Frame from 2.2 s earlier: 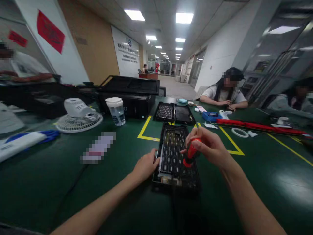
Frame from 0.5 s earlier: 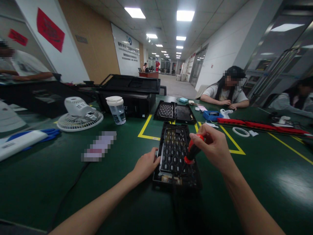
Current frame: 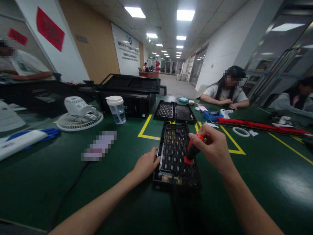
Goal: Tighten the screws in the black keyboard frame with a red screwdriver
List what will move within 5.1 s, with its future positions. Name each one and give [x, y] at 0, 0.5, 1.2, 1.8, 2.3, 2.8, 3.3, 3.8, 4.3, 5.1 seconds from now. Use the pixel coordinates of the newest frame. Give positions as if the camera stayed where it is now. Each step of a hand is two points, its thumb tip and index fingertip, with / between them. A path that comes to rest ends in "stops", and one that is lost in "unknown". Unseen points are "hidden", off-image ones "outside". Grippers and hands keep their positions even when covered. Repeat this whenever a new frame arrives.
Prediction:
red and black screwdriver: [191, 153] [190, 153] [190, 155] [187, 157] [185, 157] [185, 156] [185, 154] [185, 154] [186, 154] [189, 154]
right hand: [190, 135]/[202, 142] [190, 136]/[189, 138] [200, 138]/[195, 144] [195, 142]/[190, 145] [190, 141]/[186, 144] [189, 140]/[186, 142] [189, 137]/[189, 140] [187, 136]/[190, 140] [188, 134]/[189, 140] [192, 136]/[193, 139]

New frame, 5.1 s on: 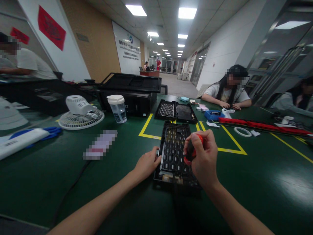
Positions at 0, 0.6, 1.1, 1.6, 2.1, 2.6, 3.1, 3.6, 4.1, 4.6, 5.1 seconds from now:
right hand: [194, 135]/[195, 138] [194, 142]/[192, 142] [200, 140]/[196, 148] [198, 139]/[193, 148] [194, 138]/[190, 146] [193, 137]/[189, 145] [193, 136]/[188, 143] [194, 134]/[190, 141] [196, 134]/[191, 140] [197, 133]/[193, 137] [201, 132]/[195, 135]

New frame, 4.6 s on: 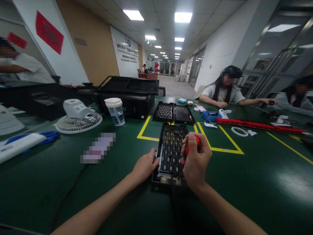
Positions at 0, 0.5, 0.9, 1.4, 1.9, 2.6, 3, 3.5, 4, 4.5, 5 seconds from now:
red and black screwdriver: [186, 154] [190, 153] [205, 151] [211, 149] [211, 149] [212, 150] [213, 149] [214, 149] [218, 155] [215, 158] [216, 158]
left hand: [159, 158]/[159, 152] [159, 158]/[159, 152] [159, 156]/[158, 146] [169, 157]/[170, 153] [171, 156]/[172, 156] [170, 152]/[172, 154] [167, 159]/[168, 160] [168, 164]/[166, 165] [169, 169]/[167, 169] [168, 170]/[167, 171] [169, 169]/[168, 172]
right hand: [191, 134]/[187, 139] [195, 133]/[190, 137] [209, 127]/[213, 130] [214, 122]/[219, 127] [213, 123]/[217, 127] [215, 123]/[219, 128] [221, 123]/[225, 127] [229, 123]/[232, 130] [250, 131]/[252, 141] [256, 136]/[253, 145] [259, 136]/[257, 145]

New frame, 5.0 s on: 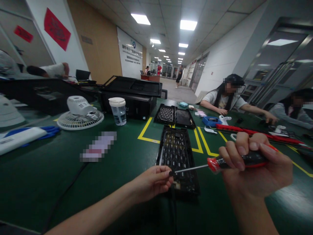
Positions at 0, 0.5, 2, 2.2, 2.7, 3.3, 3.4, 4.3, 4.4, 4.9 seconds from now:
red and black screwdriver: [221, 163] [220, 168] [183, 151] [177, 153] [171, 156] [169, 156] [169, 156] [163, 155] stops
left hand: [172, 172]/[170, 174] [171, 172]/[171, 177] [157, 162]/[156, 153] [157, 163]/[157, 156] [158, 163]/[158, 158] stops
right hand: [263, 146]/[261, 154] [271, 158]/[262, 161] [186, 133]/[189, 137] [176, 135]/[179, 140] [168, 138]/[172, 143] [167, 139]/[170, 143] [166, 139]/[170, 143] [170, 141]/[158, 142] [169, 142]/[158, 142] [171, 144]/[162, 141]

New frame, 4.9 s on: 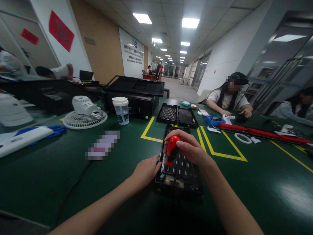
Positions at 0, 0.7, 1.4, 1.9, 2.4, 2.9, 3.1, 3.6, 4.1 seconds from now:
right hand: [177, 142]/[167, 140] [171, 142]/[172, 138] [168, 143]/[175, 137] [167, 141]/[171, 138] [177, 134]/[168, 139] [177, 136]/[168, 140] [177, 137]/[168, 139] [176, 139]/[170, 139] [175, 139]/[171, 139]

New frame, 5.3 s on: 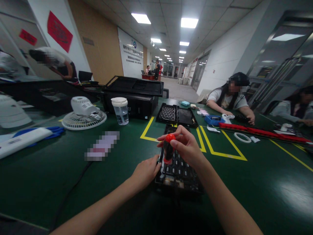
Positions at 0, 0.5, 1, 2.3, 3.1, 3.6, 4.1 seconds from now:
right hand: [171, 141]/[178, 139] [170, 142]/[177, 138] [167, 144]/[175, 137] [165, 146]/[166, 132] [164, 146]/[164, 139] [164, 145]/[166, 141] [167, 141]/[170, 137]

